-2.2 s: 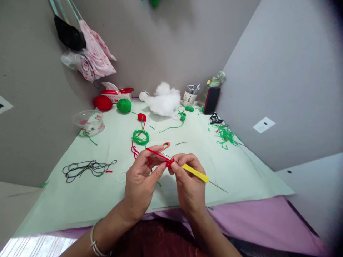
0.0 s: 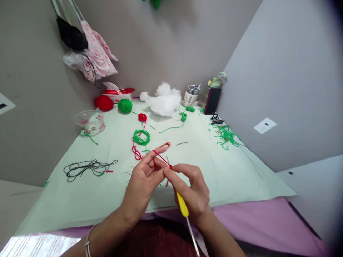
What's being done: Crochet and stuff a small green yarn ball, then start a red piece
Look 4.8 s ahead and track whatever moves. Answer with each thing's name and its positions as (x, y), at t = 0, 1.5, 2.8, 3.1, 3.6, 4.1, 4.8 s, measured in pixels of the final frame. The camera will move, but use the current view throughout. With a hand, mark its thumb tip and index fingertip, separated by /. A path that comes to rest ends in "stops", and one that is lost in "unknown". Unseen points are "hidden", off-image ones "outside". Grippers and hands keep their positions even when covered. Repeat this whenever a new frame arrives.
yellow-handled crochet hook: (182, 204) (193, 194) (207, 184) (203, 176) (212, 174) (186, 198) (206, 177)
left hand: (170, 164)/(166, 148) (174, 165)/(175, 154) (171, 165)/(171, 153) (173, 168)/(173, 156) (171, 165)/(172, 156) (175, 166)/(175, 156) (177, 170)/(175, 154)
right hand: (173, 178)/(162, 172) (177, 172)/(170, 168) (185, 174)/(176, 169) (181, 168)/(174, 168) (189, 168)/(182, 166) (175, 175)/(168, 168) (184, 168)/(178, 166)

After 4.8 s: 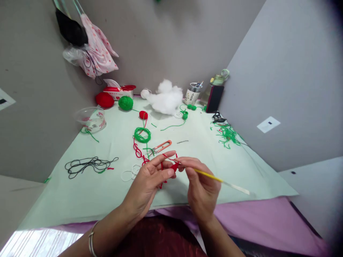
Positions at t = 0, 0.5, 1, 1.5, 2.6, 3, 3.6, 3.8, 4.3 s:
yellow-handled crochet hook: (207, 175) (211, 187) (218, 179) (202, 172) (204, 166) (191, 171) (196, 159) (201, 169) (206, 169)
small red crochet piece: (175, 168) (172, 170) (170, 165) (174, 168) (171, 167) (166, 167) (168, 169) (164, 171) (167, 167)
left hand: (177, 168)/(176, 152) (172, 166)/(169, 149) (174, 163)/(174, 151) (175, 162)/(172, 149) (174, 162)/(172, 147) (170, 161)/(165, 145) (167, 165)/(171, 151) (165, 165)/(168, 151) (168, 164)/(170, 153)
right hand: (185, 166)/(179, 164) (187, 177)/(178, 172) (194, 171)/(183, 169) (179, 167)/(171, 165) (185, 161)/(177, 162) (173, 168)/(166, 164) (183, 159)/(175, 163) (180, 168)/(171, 166) (186, 166)/(178, 167)

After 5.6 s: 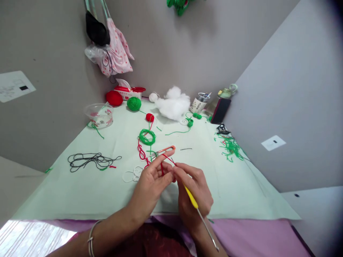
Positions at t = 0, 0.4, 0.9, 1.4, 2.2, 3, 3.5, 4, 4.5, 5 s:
yellow-handled crochet hook: (191, 197) (210, 170) (216, 181) (216, 186) (204, 190) (223, 177) (221, 191) (228, 180) (213, 179) (216, 172)
small red crochet piece: (175, 168) (174, 176) (174, 172) (173, 170) (177, 175) (178, 174) (176, 173) (176, 172) (181, 175) (180, 174)
left hand: (179, 169)/(175, 149) (176, 170)/(179, 155) (177, 168)/(177, 157) (177, 166)/(177, 158) (180, 169)/(178, 153) (181, 169)/(180, 157) (180, 167)/(180, 159) (181, 167)/(179, 160) (185, 177)/(183, 160) (180, 169)/(178, 156)
right hand: (180, 177)/(174, 170) (196, 168)/(187, 169) (194, 173)/(186, 172) (192, 176)/(186, 171) (184, 174)/(178, 168) (201, 172)/(193, 172) (196, 177)/(189, 174) (208, 174)/(198, 172) (191, 170)/(183, 167) (202, 169)/(191, 169)

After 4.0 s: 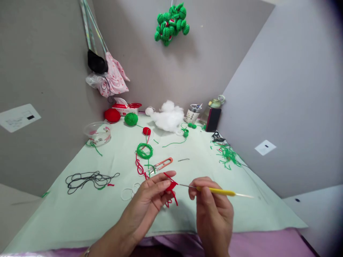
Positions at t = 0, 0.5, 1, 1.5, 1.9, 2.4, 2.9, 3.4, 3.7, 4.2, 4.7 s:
yellow-handled crochet hook: (220, 191) (206, 191) (207, 184) (212, 200) (209, 188) (209, 188) (212, 205) (210, 210) (207, 215) (210, 204) (206, 209)
small red crochet piece: (171, 187) (176, 189) (175, 188) (179, 192) (174, 188) (173, 190) (170, 189) (171, 191) (171, 191) (172, 191) (169, 191)
left hand: (175, 182)/(175, 173) (179, 191)/(178, 174) (174, 184)/(173, 170) (178, 188)/(175, 171) (172, 177)/(174, 169) (172, 182)/(170, 166) (169, 179)/(170, 168) (173, 187)/(171, 172) (172, 189)/(172, 171) (174, 188)/(171, 171) (168, 191)/(173, 174)
right hand: (201, 186)/(192, 185) (185, 183)/(178, 181) (195, 181)/(185, 182) (191, 191)/(182, 190) (193, 183)/(184, 183) (194, 185)/(185, 185) (190, 194)/(181, 192) (187, 197)/(178, 196) (187, 199)/(176, 197) (189, 194)/(182, 193) (184, 198)/(175, 196)

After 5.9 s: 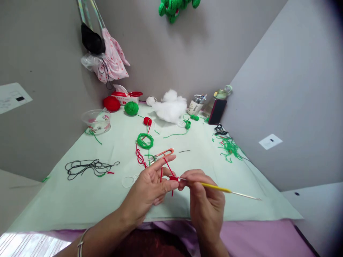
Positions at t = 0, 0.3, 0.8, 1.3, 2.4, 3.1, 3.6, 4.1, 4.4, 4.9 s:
yellow-handled crochet hook: (215, 187) (213, 176) (208, 185) (202, 184) (212, 176) (193, 157) (195, 166) (182, 173) (179, 171) hidden
small red crochet piece: (174, 180) (172, 183) (177, 180) (178, 183) (173, 160) (171, 149) (174, 150) (170, 153) (169, 153) (180, 154)
loose white yarn: (129, 181) (129, 181) (129, 181) (129, 181) (129, 181) (147, 181) (153, 181) (150, 181) stops
left hand: (184, 180)/(176, 154) (181, 182)/(181, 163) (180, 181)/(179, 166) (180, 177)/(170, 151) (179, 154)/(174, 156) (175, 144)/(170, 146) (179, 151)/(173, 151) (175, 157)/(169, 157) (173, 157)/(167, 156) (172, 156)/(172, 153)
right hand: (193, 181)/(187, 180) (202, 174)/(194, 175) (186, 178)/(182, 175) (183, 177)/(178, 177) (183, 169)/(177, 173) (175, 150)/(177, 155) (179, 141)/(178, 149) (182, 145)/(185, 151) (180, 144)/(184, 152) (186, 140)/(188, 147)

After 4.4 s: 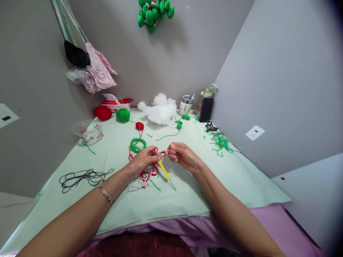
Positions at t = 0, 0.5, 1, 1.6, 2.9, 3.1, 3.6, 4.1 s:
yellow-handled crochet hook: (164, 170) hidden hidden (175, 165) stops
small red crochet piece: (160, 155) (169, 154) (167, 156) (166, 153) (162, 156) stops
left hand: (164, 158)/(158, 158) (163, 157)/(163, 154) (170, 157)/(163, 157) (166, 161)/(167, 160) (165, 154)/(160, 153) (164, 153)/(160, 155) (163, 153)/(163, 154) (161, 150)/(159, 154)
right hand: (168, 145)/(174, 151) (173, 140)/(177, 147) (169, 143)/(171, 151) (169, 145)/(168, 143) (164, 155)/(161, 155) (164, 154)/(161, 155) (162, 156)/(162, 156) (166, 154)/(166, 157)

